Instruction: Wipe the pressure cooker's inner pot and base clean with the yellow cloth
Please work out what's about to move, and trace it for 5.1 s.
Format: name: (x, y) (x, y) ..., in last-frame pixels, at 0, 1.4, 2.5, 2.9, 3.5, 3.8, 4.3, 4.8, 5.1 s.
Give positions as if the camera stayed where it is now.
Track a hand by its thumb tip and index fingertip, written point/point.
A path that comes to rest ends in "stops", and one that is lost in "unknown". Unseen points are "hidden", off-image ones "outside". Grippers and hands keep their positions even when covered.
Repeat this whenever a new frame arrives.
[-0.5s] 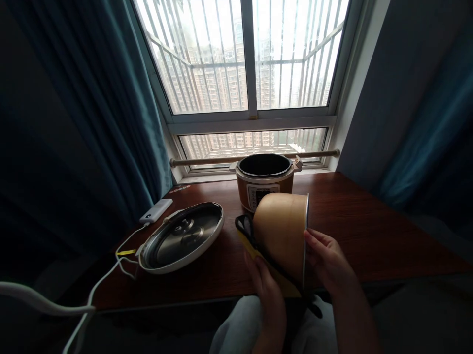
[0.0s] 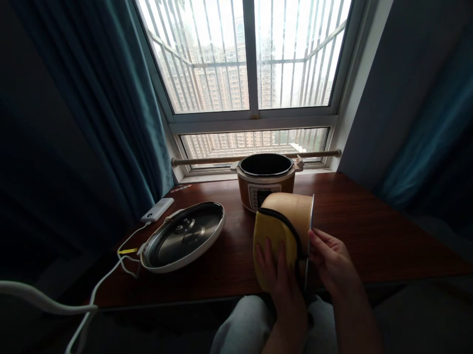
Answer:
gold inner pot: (290, 234) (294, 236) (298, 238) (294, 237) (293, 230) (298, 238) (294, 236) (293, 230) (294, 236)
yellow cloth with dark edging: (275, 244) (269, 239) (273, 240) (268, 258) (292, 245) (269, 241) (272, 259) (288, 242) (269, 254)
left hand: (285, 267)/(280, 244) (276, 257)/(265, 238) (280, 262)/(270, 241) (264, 256)/(261, 245) (297, 276)/(302, 251) (279, 263)/(267, 243) (268, 256)/(258, 246) (297, 269)/(297, 247) (269, 255)/(257, 244)
right hand: (308, 232)/(303, 231) (312, 230)/(303, 223) (315, 230)/(307, 226) (313, 233)/(306, 228) (319, 230)/(307, 230) (318, 231)/(307, 228) stops

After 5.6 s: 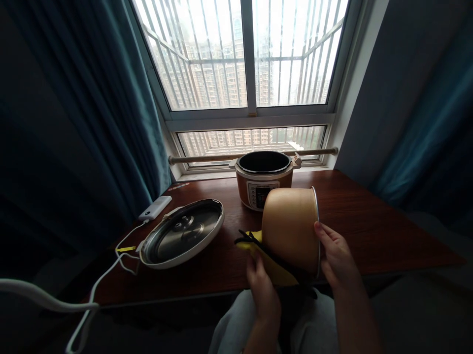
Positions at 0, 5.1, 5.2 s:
gold inner pot: (292, 229) (277, 273) (276, 273)
yellow cloth with dark edging: (268, 260) (321, 260) (303, 264)
left hand: (257, 250)/(253, 242) (255, 298)/(262, 273) (260, 300)/(268, 275)
right hand: (314, 224)/(306, 221) (302, 304)/(301, 276) (297, 302)/(292, 275)

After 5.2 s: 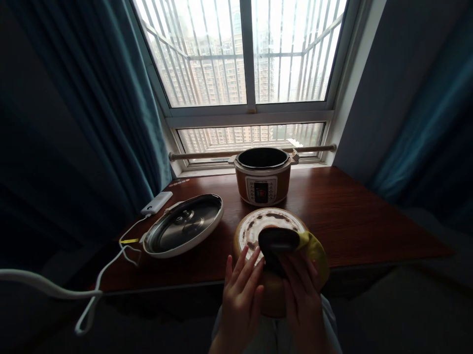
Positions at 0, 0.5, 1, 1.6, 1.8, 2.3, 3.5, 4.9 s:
yellow cloth with dark edging: (296, 251) (283, 243) (282, 226) (292, 236) (282, 246) (255, 252) (248, 239) (237, 255)
left hand: (255, 283)/(263, 260) (258, 286)/(258, 259) (260, 285)/(259, 259) (268, 284)/(259, 258) (265, 289)/(258, 259) (244, 292)/(237, 259) (262, 224)/(271, 216) (233, 243)/(233, 228)
right hand: (289, 284)/(285, 261) (288, 267)/(272, 251) (267, 220)/(258, 211) (283, 219)/(276, 215) (276, 242)/(267, 235) (249, 271)/(242, 254) (307, 236)/(306, 225) (302, 237)/(299, 226)

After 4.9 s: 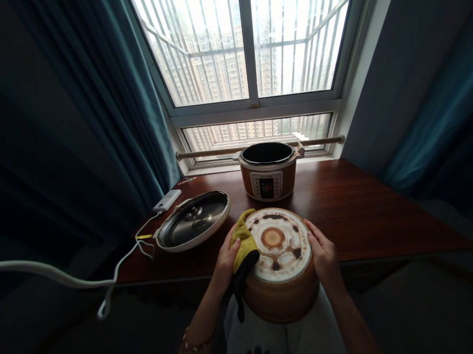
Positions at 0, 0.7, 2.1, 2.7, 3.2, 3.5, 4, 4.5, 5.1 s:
gold inner pot: (277, 262) (282, 252) (282, 252) (281, 251) (278, 251) (281, 253) (282, 254) (281, 254) (277, 249)
yellow cloth with dark edging: (243, 250) (254, 253) (243, 227) (281, 249) (277, 261) (278, 252) (287, 221) (307, 247) (293, 238)
left hand: (239, 238)/(239, 223) (245, 250)/(238, 232) (245, 222)/(252, 216) (310, 292)/(310, 253) (247, 252)/(237, 230) (248, 248)/(242, 231) (247, 248)/(233, 228) stops
right hand: (308, 231)/(305, 220) (316, 229)/(314, 220) (316, 231)/(315, 220) (316, 231)/(314, 220) (290, 253)/(293, 226) (266, 260)/(262, 236) (278, 203)/(281, 206) (316, 226)/(308, 214) (317, 253)/(308, 245)

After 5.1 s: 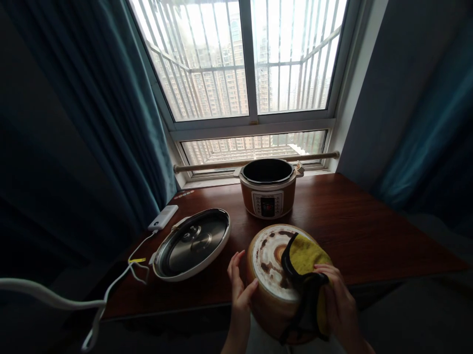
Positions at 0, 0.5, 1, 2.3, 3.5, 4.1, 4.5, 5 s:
gold inner pot: (285, 278) (287, 279) (289, 280) (291, 266) (295, 249) (325, 230) (365, 236) (362, 233)
yellow cloth with dark edging: (306, 277) (315, 264) (349, 243) (357, 238) hidden (369, 215) (347, 190) (332, 193)
left hand: (252, 278)/(242, 254) (252, 276)/(246, 254) (244, 303)/(246, 287) (251, 283)/(251, 279) (255, 265)/(257, 269) (293, 263)/(297, 277) (349, 265)/(357, 276) (360, 261)/(368, 270)
right hand: (327, 285)/(316, 276) (334, 246)/(330, 251) (364, 231)/(368, 235) (347, 293)/(336, 275) unknown

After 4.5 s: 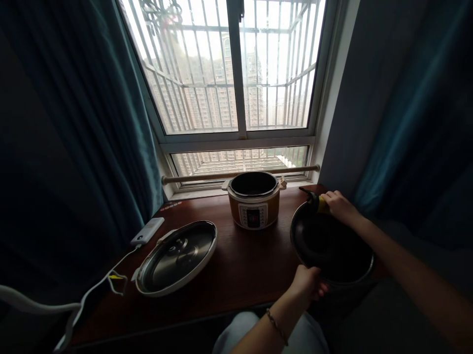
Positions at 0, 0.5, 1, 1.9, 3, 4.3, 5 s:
gold inner pot: (330, 244) (330, 241) (327, 238) (324, 237) stops
yellow cloth with dark edging: (319, 203) (309, 205) (308, 206) (287, 177) (259, 224) (259, 189) (274, 205)
pressure cooker base: (254, 200) (254, 200) (254, 200) (254, 200) (253, 219) (255, 227) (255, 227)
left hand: (320, 271)/(326, 279) (330, 266)/(336, 273) (325, 261)/(337, 267) (321, 248)/(334, 260) (232, 226)/(235, 218) (251, 227)/(255, 230) (252, 230)/(256, 222)
right hand: (331, 202)/(321, 198) (318, 206)/(312, 204) (316, 209)/(311, 206) (290, 182)/(286, 180) (262, 223)/(262, 219) (261, 195)/(261, 198) (274, 210)/(275, 212)

